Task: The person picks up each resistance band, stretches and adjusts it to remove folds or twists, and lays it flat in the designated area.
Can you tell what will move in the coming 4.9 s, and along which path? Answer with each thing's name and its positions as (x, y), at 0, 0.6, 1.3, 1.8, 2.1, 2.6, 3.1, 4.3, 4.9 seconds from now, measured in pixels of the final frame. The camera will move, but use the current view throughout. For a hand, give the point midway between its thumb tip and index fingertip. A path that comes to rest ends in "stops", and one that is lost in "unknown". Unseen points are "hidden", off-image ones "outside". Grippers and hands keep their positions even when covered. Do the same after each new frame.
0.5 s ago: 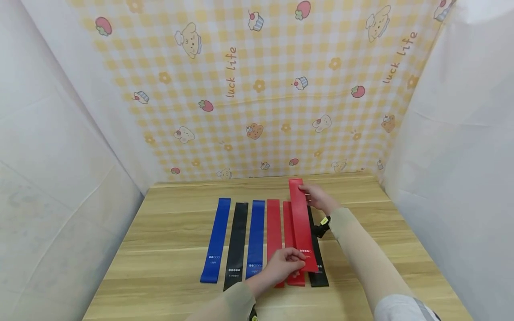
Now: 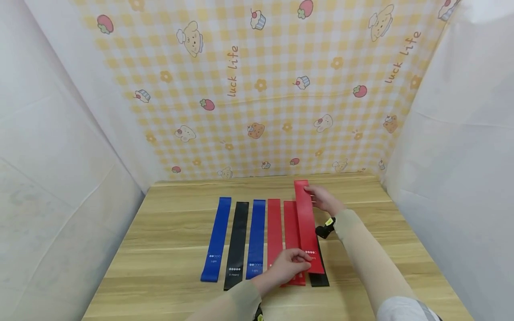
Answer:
red resistance band: (307, 225) (313, 226) (318, 227) (322, 229) (325, 230) (329, 232) (331, 233) stops
left hand: (310, 265) (319, 267) (324, 268) (330, 269) (334, 270) (338, 274) stops
right hand: (301, 189) (306, 191) (309, 191) (313, 194) (316, 194) (319, 196) (320, 198) (321, 203) (322, 198)

